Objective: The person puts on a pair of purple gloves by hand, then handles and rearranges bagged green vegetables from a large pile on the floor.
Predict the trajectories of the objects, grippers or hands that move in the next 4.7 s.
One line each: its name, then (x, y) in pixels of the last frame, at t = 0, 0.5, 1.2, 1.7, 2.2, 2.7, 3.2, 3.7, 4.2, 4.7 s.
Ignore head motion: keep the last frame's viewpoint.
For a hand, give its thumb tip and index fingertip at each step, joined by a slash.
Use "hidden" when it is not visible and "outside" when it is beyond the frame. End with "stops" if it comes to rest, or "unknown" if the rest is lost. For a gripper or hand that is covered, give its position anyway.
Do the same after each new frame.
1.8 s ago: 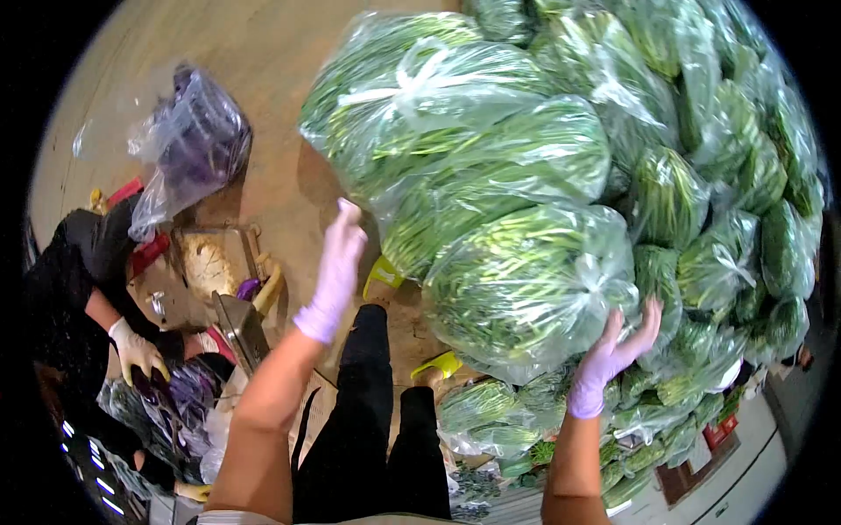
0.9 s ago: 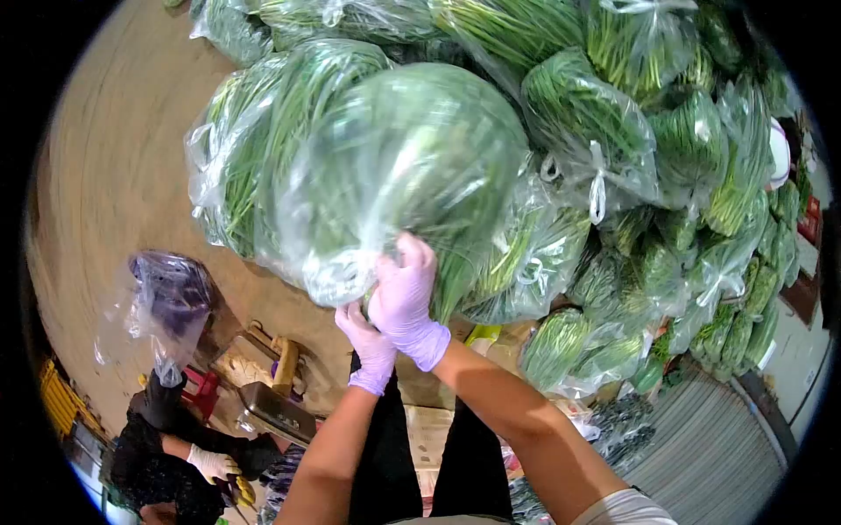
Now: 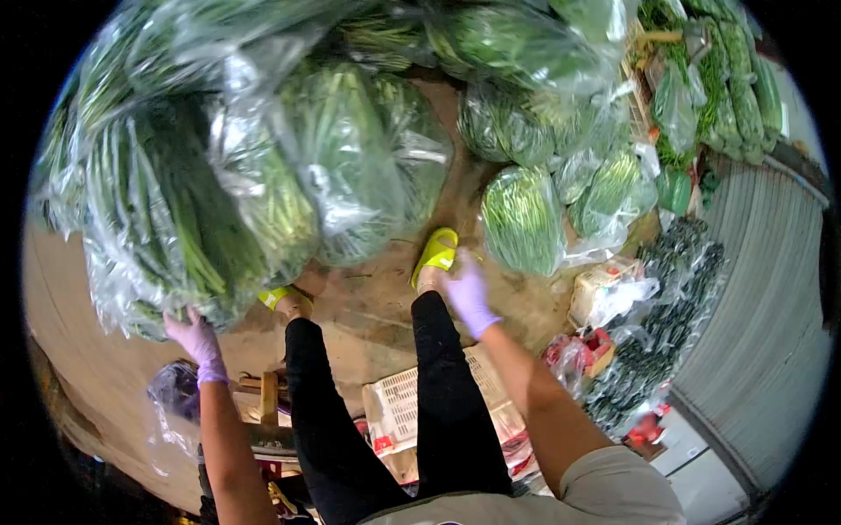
knotted bag of green stalks: (171, 210) (162, 237) stops
bag of garlic scapes: (523, 219) (519, 213) (517, 214) (478, 140) (461, 143) (492, 165) stops
bag of long green stalks: (506, 125) (506, 125) (506, 125) (506, 125) (524, 137) (628, 231) (432, 152) (420, 144) stops
large bag of stalks with white knot: hidden (553, 107) (553, 107) (553, 107) (553, 107) (553, 107) (553, 107) (553, 107) (519, 122) (622, 121)
left hand: (187, 305)/(163, 312) (374, 317)/(348, 297) (484, 279)/(456, 249) (496, 194)/(477, 157) (472, 187)/(445, 153) (489, 206)/(463, 207) (383, 228)/(390, 215) (391, 221)/(375, 230) (400, 243)/(374, 253) (480, 250)/(468, 250)
right hand: (440, 273)/(460, 252) (524, 231)/(549, 212) (558, 233)/(557, 224) (536, 189)/(539, 179) (540, 152)/(545, 140) (669, 233)/(655, 215) (527, 13)/(506, 16) (546, 169)/(541, 170) (510, 158)/(508, 153) (615, 185)/(608, 174)

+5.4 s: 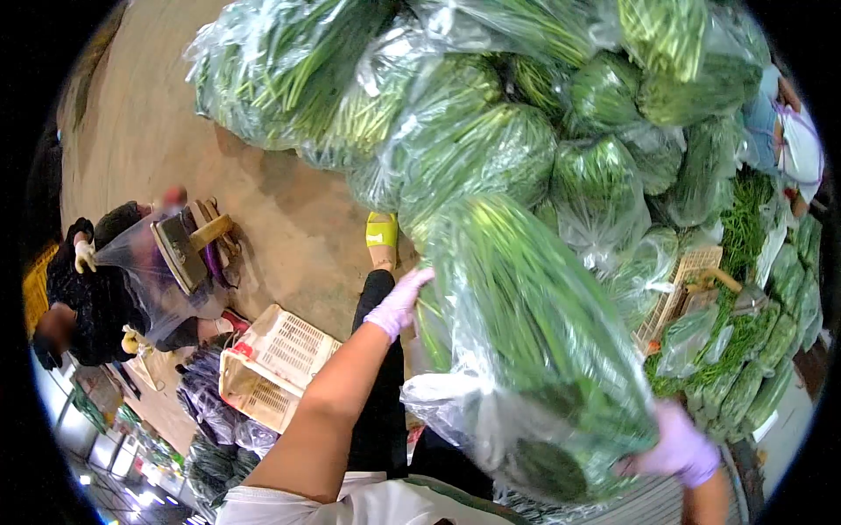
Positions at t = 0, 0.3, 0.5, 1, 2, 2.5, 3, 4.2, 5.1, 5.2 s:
large bag of stalks with white knot: (532, 348) (439, 134) (408, 106) (421, 110) stops
tied bag of green stalks: (598, 199) (598, 199) (598, 199) (584, 195) (584, 214) (558, 333) (756, 184) hidden hidden hidden
bag of stalks with looped knot: hidden hidden (546, 272) (546, 272) (546, 272) (546, 272) (546, 272) (532, 286) (551, 254) (551, 254)
left hand: (432, 272)/(445, 271) (348, 233)/(359, 224) (374, 194)/(382, 194) (396, 224)/(411, 230) (572, 217)/(586, 177) (591, 385)/(584, 379) (815, 304)/(820, 272) (508, 280)/(508, 288) (485, 304)/(479, 306) (490, 309)/(483, 311)
right hand: (614, 475)/(616, 411) (578, 37)/outside (562, 145)/(561, 110) (588, 218)/(604, 203) (630, 315)/(626, 305) (590, 349)/(579, 338) (782, 327)/(787, 281) (520, 335)/(530, 335) (651, 273)/(647, 275) (655, 277)/(652, 275)

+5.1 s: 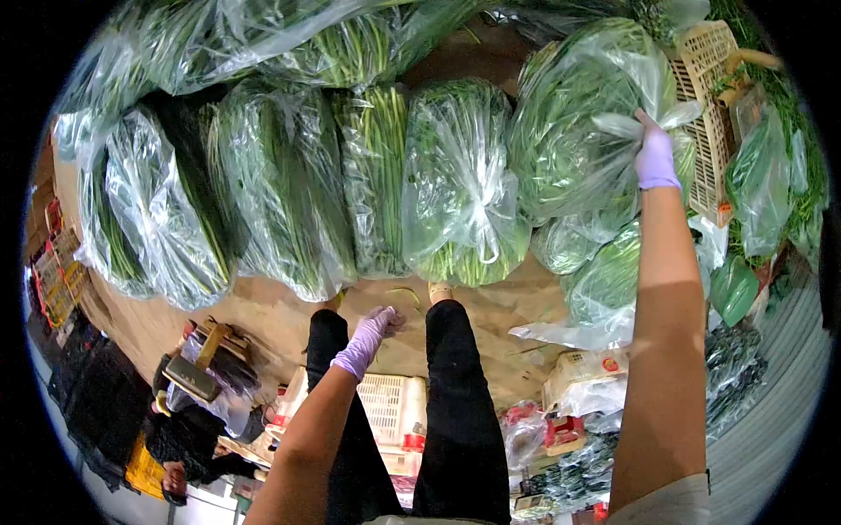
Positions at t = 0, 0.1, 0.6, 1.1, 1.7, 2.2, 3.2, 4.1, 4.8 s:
round knotted bag of stalks: (591, 121) (591, 118) (440, 158) (398, 175) (476, 151) stops
plump bag of green stalks: hidden hidden (674, 183) (619, 179) (556, 294) (370, 180) (231, 363) stops
wide bag of pale green stalks: (607, 278) (607, 278) (607, 278) (607, 278) (607, 278) (607, 278) (483, 474) (354, 192) (257, 192)
left hand: (390, 310)/(397, 311) (398, 314)/(404, 314) (442, 256)/(389, 182) (456, 233)/(460, 180) (447, 413)/(386, 293) (408, 245)/(405, 182) (301, 496)/(274, 395) (282, 228)/(246, 212) (260, 338)/(216, 301)
right hand: (637, 108)/(639, 113) (643, 109)/(641, 109) (499, 307)/(509, 264) (589, 208)/(610, 216) (635, 388)/(663, 333) (602, 345)/(611, 334) outside (582, 144)/(594, 151) unknown

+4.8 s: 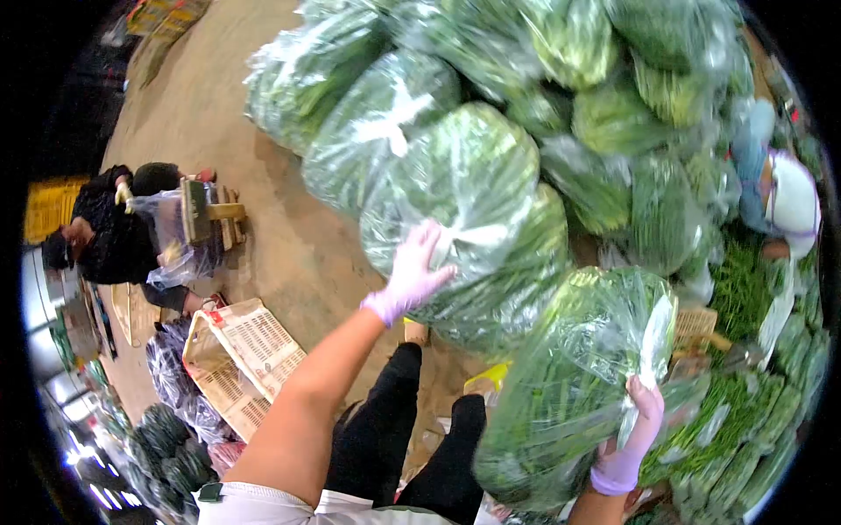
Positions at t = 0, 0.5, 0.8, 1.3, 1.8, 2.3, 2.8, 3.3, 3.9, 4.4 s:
wide bag of pale green stalks: (453, 197) (460, 218) (460, 218) (460, 218) hidden hidden hidden hidden hidden hidden
knotted bag of dark green stalks: (578, 383) (391, 126) (400, 123) (390, 114) (395, 104) (396, 117) (398, 129) stops
slim bag of green stalks: (603, 372) (603, 372) (603, 372) (592, 371) (597, 377) (425, 134) (339, 57) stops
left hand: (449, 268)/(435, 226) (406, 176)/(382, 138) (404, 171)/(386, 135) (380, 157)/(377, 133) (433, 177)/(413, 149) (180, 135)/(251, 93) (266, 146)/(279, 150) (415, 186)/(403, 135) (450, 324)/(459, 296) (459, 415)/(461, 397)
right hand: (633, 379)/(628, 367) (478, 279)/(478, 263) (507, 377)/(505, 369) (578, 391)/(593, 402) (605, 400)/(605, 396) (603, 213)/(596, 159) (467, 247)/(464, 222) (504, 424)/(505, 418) (544, 464)/(533, 470) (557, 455)/(553, 454)

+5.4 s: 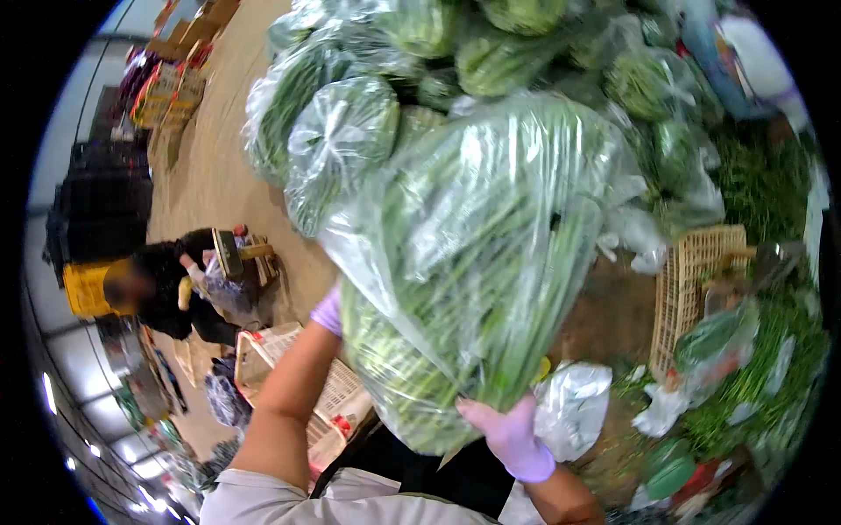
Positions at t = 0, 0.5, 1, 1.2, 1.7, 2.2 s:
loose bag of green stalks: (473, 262) (413, 167) (409, 157) (410, 169) stops
left hand: (382, 259)/(402, 252) (396, 184)/(369, 145) (385, 189)/(364, 149) (366, 270)/(349, 234) (366, 432)/(369, 425) (259, 386)/(270, 378)
right hand: (461, 406)/(470, 382) (438, 288)/(446, 278) (499, 371)/(513, 356) (532, 451)/(537, 436) outside (418, 451)/(420, 441)

